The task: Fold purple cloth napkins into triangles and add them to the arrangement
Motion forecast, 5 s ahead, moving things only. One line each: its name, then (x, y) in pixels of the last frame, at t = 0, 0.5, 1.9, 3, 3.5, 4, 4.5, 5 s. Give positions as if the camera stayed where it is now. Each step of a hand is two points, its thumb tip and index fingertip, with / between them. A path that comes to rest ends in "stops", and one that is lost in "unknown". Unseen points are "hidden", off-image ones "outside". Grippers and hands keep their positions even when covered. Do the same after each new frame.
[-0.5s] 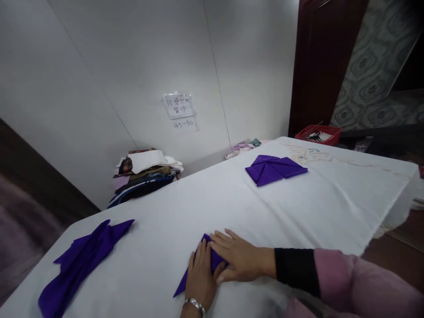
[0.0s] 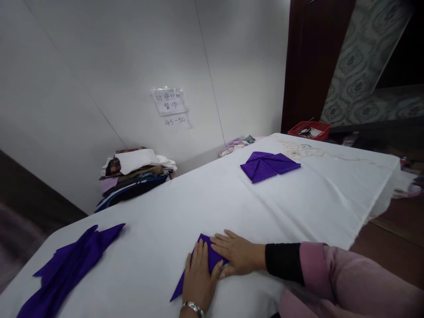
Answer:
purple cloth napkin: (209, 256) (213, 254) (210, 254) (209, 255) (203, 251) (206, 243) (219, 245) (220, 248)
left hand: (216, 262)/(206, 244) (207, 248)/(207, 242) (201, 243)/(198, 238) (203, 244)/(202, 238) (196, 239)/(193, 231) (198, 235)/(194, 228) (205, 240)/(206, 240) (208, 228)/(210, 227)
right hand: (221, 280)/(210, 245) (235, 276)/(222, 243) (236, 282)/(222, 250) (222, 264)/(214, 232) (218, 247)/(210, 229) (222, 221)/(217, 211) (217, 215)/(213, 205) (215, 217)/(211, 204)

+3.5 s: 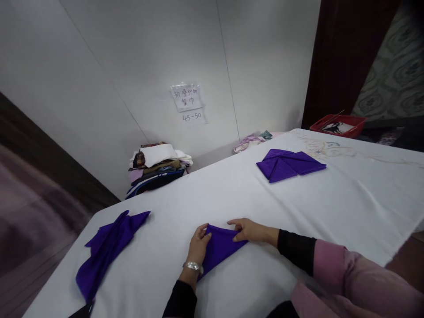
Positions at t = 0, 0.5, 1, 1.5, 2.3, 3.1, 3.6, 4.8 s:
purple cloth napkin: (219, 246) (222, 238) (234, 242) (235, 245) (237, 245) (219, 235) stops
left hand: (213, 234)/(209, 226) (214, 230)/(210, 222) (221, 236)/(222, 235) (224, 224)/(226, 224) (226, 224)/(226, 225) (208, 224)/(205, 223) (205, 229)/(200, 221) (208, 219)/(205, 219)
right hand: (234, 243)/(226, 225) (238, 219)/(233, 208) (233, 213)/(229, 203) (231, 215)/(227, 202) (230, 213)/(227, 201) (232, 278)/(219, 255) (235, 271)/(224, 246) (236, 231)/(230, 210)

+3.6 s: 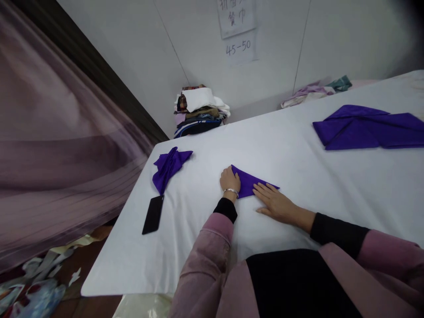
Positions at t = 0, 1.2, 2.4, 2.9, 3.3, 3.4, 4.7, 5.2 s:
purple cloth napkin: (248, 184) (247, 182) (295, 118) (302, 117) (306, 116) (308, 115) (315, 112) (311, 114)
left hand: (235, 174)/(232, 167) (240, 166)/(238, 166) (268, 174)/(269, 167) stops
right hand: (257, 211)/(251, 191) (267, 183)/(265, 164) (299, 114)/(299, 114) unknown

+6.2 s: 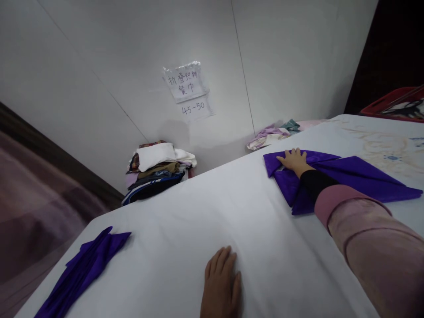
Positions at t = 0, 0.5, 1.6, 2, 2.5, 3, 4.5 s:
right hand: (277, 156)/(285, 152) (280, 154)/(287, 153) (264, 175)/(263, 169) (272, 159)/(280, 154) (274, 161)/(280, 158) (278, 157)/(287, 153) (275, 170)/(276, 168)

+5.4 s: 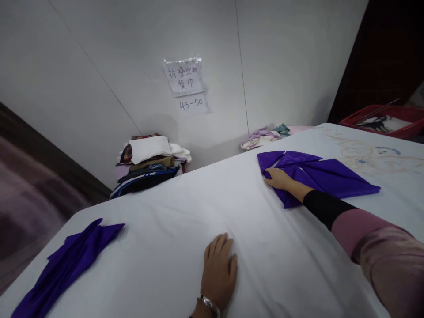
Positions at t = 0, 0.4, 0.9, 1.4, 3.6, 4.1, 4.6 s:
purple cloth napkin: (72, 262) (72, 262) (72, 262) (72, 262) (50, 274) outside outside
left hand: (230, 257)/(233, 241) (230, 257)/(232, 241) (229, 257)/(232, 241) (230, 252)/(232, 238) (34, 280)/(45, 265) outside outside
right hand: (266, 179)/(265, 172) (258, 170)/(258, 165) (259, 171)/(259, 167) (247, 196)/(246, 184) unknown

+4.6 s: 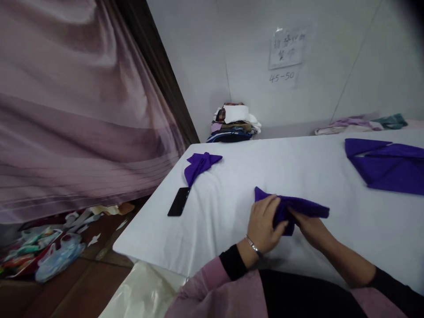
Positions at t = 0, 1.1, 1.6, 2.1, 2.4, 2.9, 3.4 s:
purple cloth napkin: (289, 209) (263, 204) (263, 204) (264, 204) (263, 205) (263, 203) (277, 212)
left hand: (287, 223)/(281, 200) (237, 193)/(236, 189) (232, 194)/(232, 193) (231, 193)/(230, 194) (231, 191)/(232, 190) (287, 225)/(291, 212) (249, 198)/(246, 181)

